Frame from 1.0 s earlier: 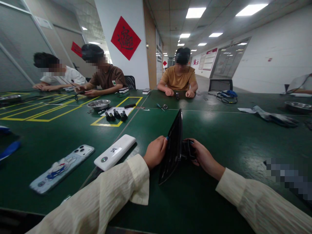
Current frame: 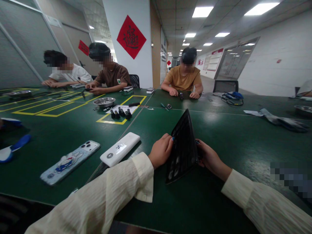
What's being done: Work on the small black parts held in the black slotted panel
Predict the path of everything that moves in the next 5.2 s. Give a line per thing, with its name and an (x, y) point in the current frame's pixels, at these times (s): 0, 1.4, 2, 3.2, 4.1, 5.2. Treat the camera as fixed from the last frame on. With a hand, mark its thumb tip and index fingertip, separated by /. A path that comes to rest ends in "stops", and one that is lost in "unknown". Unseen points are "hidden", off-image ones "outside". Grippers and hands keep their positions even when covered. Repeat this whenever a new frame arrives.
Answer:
left hand: (173, 140)/(173, 146) (172, 138)/(171, 147) (174, 139)/(174, 147) (175, 140)/(170, 150) (176, 143)/(171, 152) (176, 144)/(175, 149)

